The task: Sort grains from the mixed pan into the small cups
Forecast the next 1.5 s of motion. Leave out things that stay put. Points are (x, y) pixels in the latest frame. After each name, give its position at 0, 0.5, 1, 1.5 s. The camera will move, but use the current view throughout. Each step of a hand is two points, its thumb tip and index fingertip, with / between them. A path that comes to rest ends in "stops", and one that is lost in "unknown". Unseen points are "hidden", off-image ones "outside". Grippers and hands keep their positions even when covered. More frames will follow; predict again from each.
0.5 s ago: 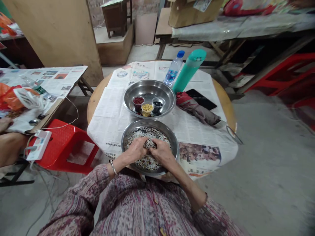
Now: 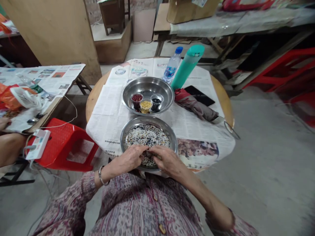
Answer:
left hand: (142, 157)/(149, 150) (138, 145)/(140, 147) (138, 144)/(140, 146) (137, 142)/(137, 145)
right hand: (155, 156)/(148, 153) (152, 158)/(145, 158) (147, 140)/(144, 136) (143, 149)/(140, 150)

